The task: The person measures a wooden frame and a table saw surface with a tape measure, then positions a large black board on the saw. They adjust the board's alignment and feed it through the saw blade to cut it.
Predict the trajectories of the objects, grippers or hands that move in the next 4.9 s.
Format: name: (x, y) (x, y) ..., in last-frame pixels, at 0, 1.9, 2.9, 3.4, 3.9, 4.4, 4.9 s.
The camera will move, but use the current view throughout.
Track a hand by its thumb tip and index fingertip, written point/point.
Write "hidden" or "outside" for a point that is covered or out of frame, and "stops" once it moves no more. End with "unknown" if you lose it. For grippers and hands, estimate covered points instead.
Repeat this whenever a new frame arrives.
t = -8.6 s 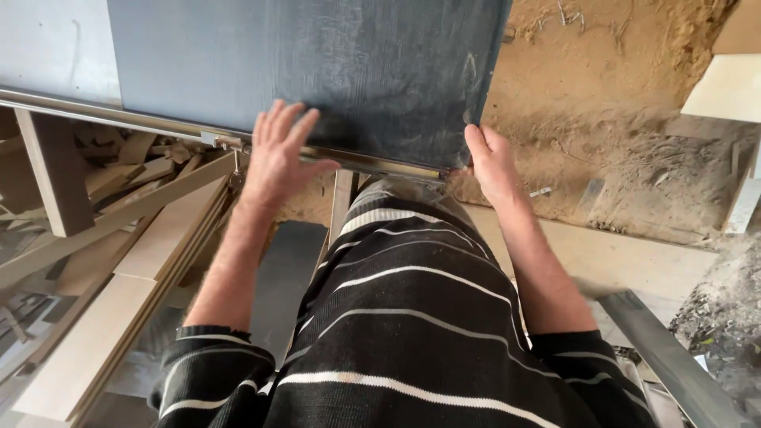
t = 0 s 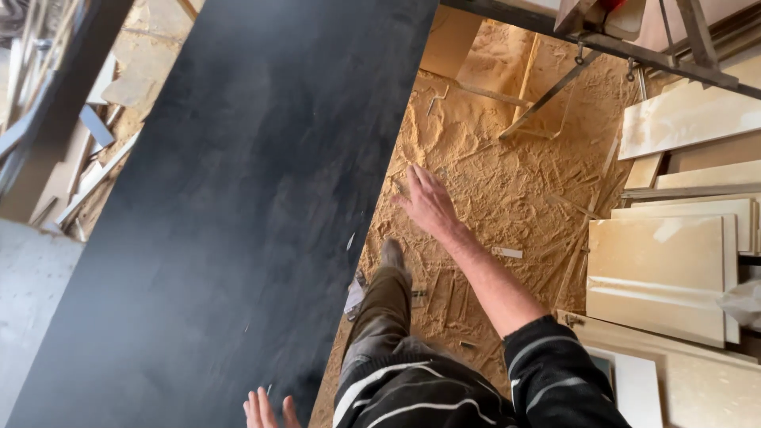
large black board: (226, 202) (297, 67) (296, 68) (298, 67) (294, 66) (303, 36) (301, 39)
right hand: (390, 197)/(411, 163) outside stops

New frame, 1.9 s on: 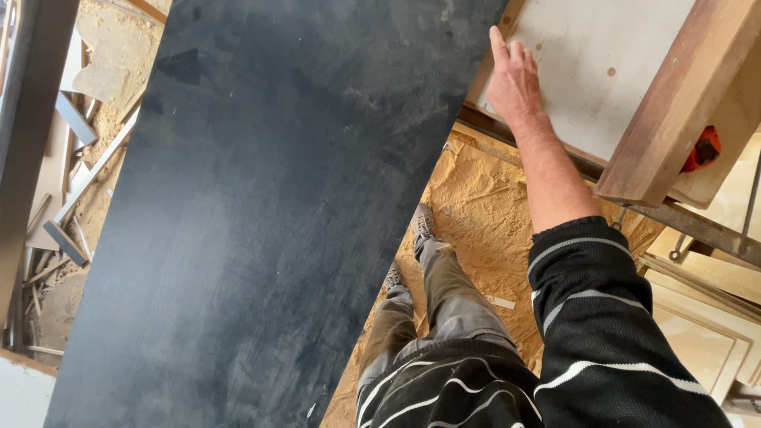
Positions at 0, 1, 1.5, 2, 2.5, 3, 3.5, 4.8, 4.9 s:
large black board: (268, 196) (267, 199) (268, 199) (262, 201) (266, 200) (263, 203) (257, 212) (250, 230) (250, 230)
right hand: (506, 71)/(497, 29) (504, 71)/(498, 29) (503, 69)/(497, 28) (500, 73)/(492, 31) (501, 73)/(495, 32) (500, 72)/(493, 29) (500, 75)/(496, 26) (310, 416)/(280, 412) outside

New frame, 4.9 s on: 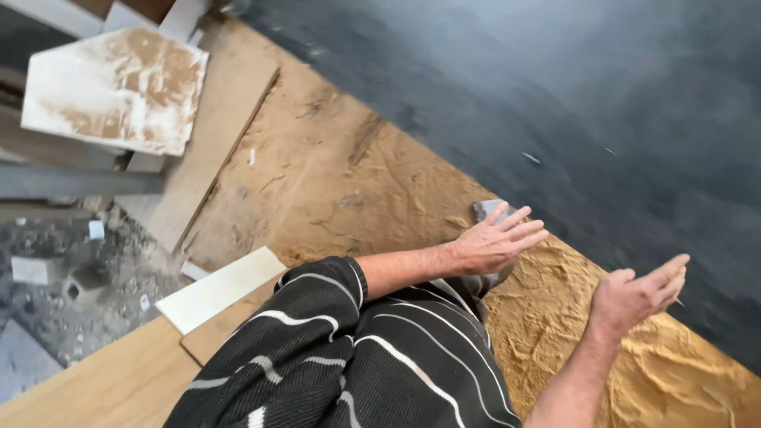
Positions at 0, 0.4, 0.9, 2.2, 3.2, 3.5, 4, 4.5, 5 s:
large black board: (571, 107) (571, 107) (571, 107) outside outside outside outside outside outside
left hand: (514, 260)/(544, 233) (394, 165)/(414, 136) (291, 78)/(312, 51) outside outside outside outside outside outside
right hand: (633, 278)/(689, 261) (471, 167)/(506, 155) (326, 62)/(354, 56) (324, 29)/(334, 52) (337, 31)/(348, 61) (336, 30)/(346, 59) (340, 31)/(351, 61) (345, 34)/(357, 65) (353, 38)/(364, 68)

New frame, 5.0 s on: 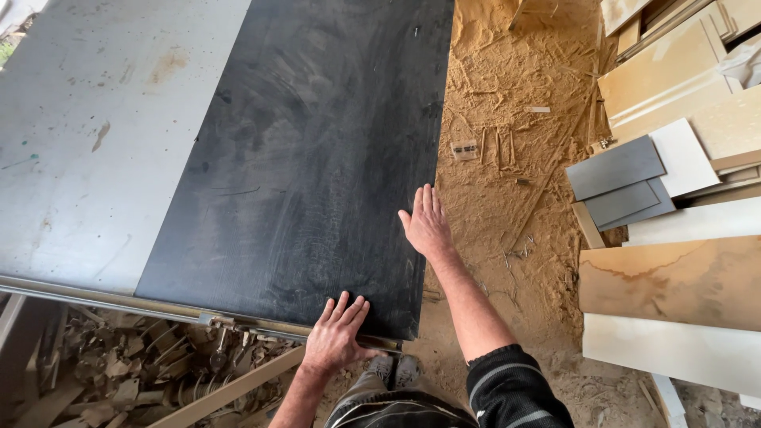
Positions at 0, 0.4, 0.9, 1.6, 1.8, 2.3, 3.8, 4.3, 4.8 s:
large black board: (316, 145) (320, 137) (321, 129) (322, 131) (339, 178) (335, 196) (341, 72) (348, 41) (360, 12)
gray sliding saw table with metal fence: (105, 140) (111, 128) (120, 111) (106, 122) (116, 246) (139, 251) (151, 40) (175, 0) outside
left hand: (382, 357)/(364, 301) (384, 345)/(367, 290) (386, 325)/(370, 273) (388, 313)/(374, 266) (392, 314)/(376, 265) (393, 311)/(374, 262) (405, 230)/(389, 192) (411, 193)/(395, 155) (418, 152)/(403, 118)
right hand: (400, 211)/(422, 187) (402, 201)/(423, 177) (403, 187)/(425, 164) (404, 184)/(424, 159) (407, 188)/(427, 163) (423, 193)/(435, 190) (430, 137)/(431, 145) (428, 117)/(450, 94) (431, 131)/(427, 115)

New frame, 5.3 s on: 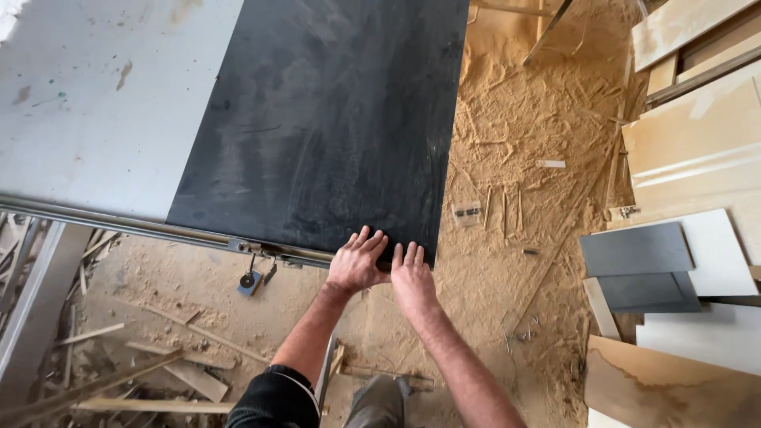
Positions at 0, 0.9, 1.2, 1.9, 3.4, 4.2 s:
large black board: (333, 117) (348, 35) (356, 67) (358, 76) outside outside
gray sliding saw table with metal fence: (109, 95) outside (137, 70) (179, 84) outside outside
left hand: (396, 279)/(383, 237) (402, 188)/(397, 161) (375, 176)/(356, 141) (306, 149)/(285, 119) (333, 34)/(319, 5) outside
right hand: (403, 268)/(402, 241) (405, 188)/(401, 157) (411, 166)/(411, 148) (403, 170)/(402, 135) (428, 54)/(428, 32) (437, 4)/outside

